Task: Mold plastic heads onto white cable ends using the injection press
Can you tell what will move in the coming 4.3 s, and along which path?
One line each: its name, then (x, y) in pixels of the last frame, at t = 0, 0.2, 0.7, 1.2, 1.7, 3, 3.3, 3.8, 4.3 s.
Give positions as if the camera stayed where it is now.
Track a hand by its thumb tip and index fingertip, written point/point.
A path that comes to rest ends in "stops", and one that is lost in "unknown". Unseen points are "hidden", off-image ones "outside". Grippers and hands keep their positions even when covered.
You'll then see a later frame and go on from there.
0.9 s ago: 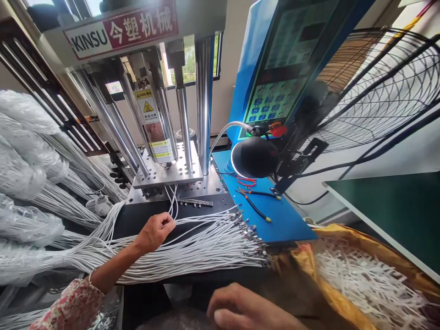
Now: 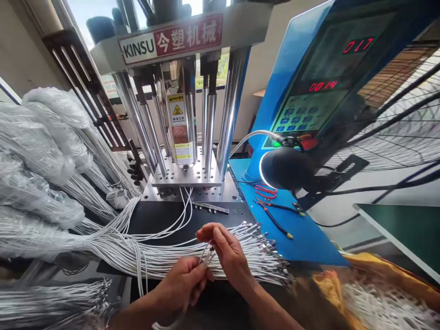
small bunch of white cables: (187, 303) (182, 305) (181, 282) (187, 279) (192, 280) (193, 275) stops
metal connector holder bar: (211, 208) (211, 208) (204, 205) (201, 217) (200, 214) (196, 219) (193, 220) stops
left hand: (209, 260)/(210, 280) (205, 249)/(202, 271) (190, 232)/(193, 239) (198, 229)/(198, 236) (207, 232)/(202, 245) (202, 232)/(197, 246) (202, 234)/(198, 246) (193, 228)/(196, 239) (192, 230)/(194, 241)
right hand: (212, 231)/(201, 235) (196, 245)/(186, 242) (220, 210)/(214, 213) (207, 221)/(205, 231) (208, 221)/(210, 233) (205, 226)/(211, 237) (203, 228)/(207, 239) stops

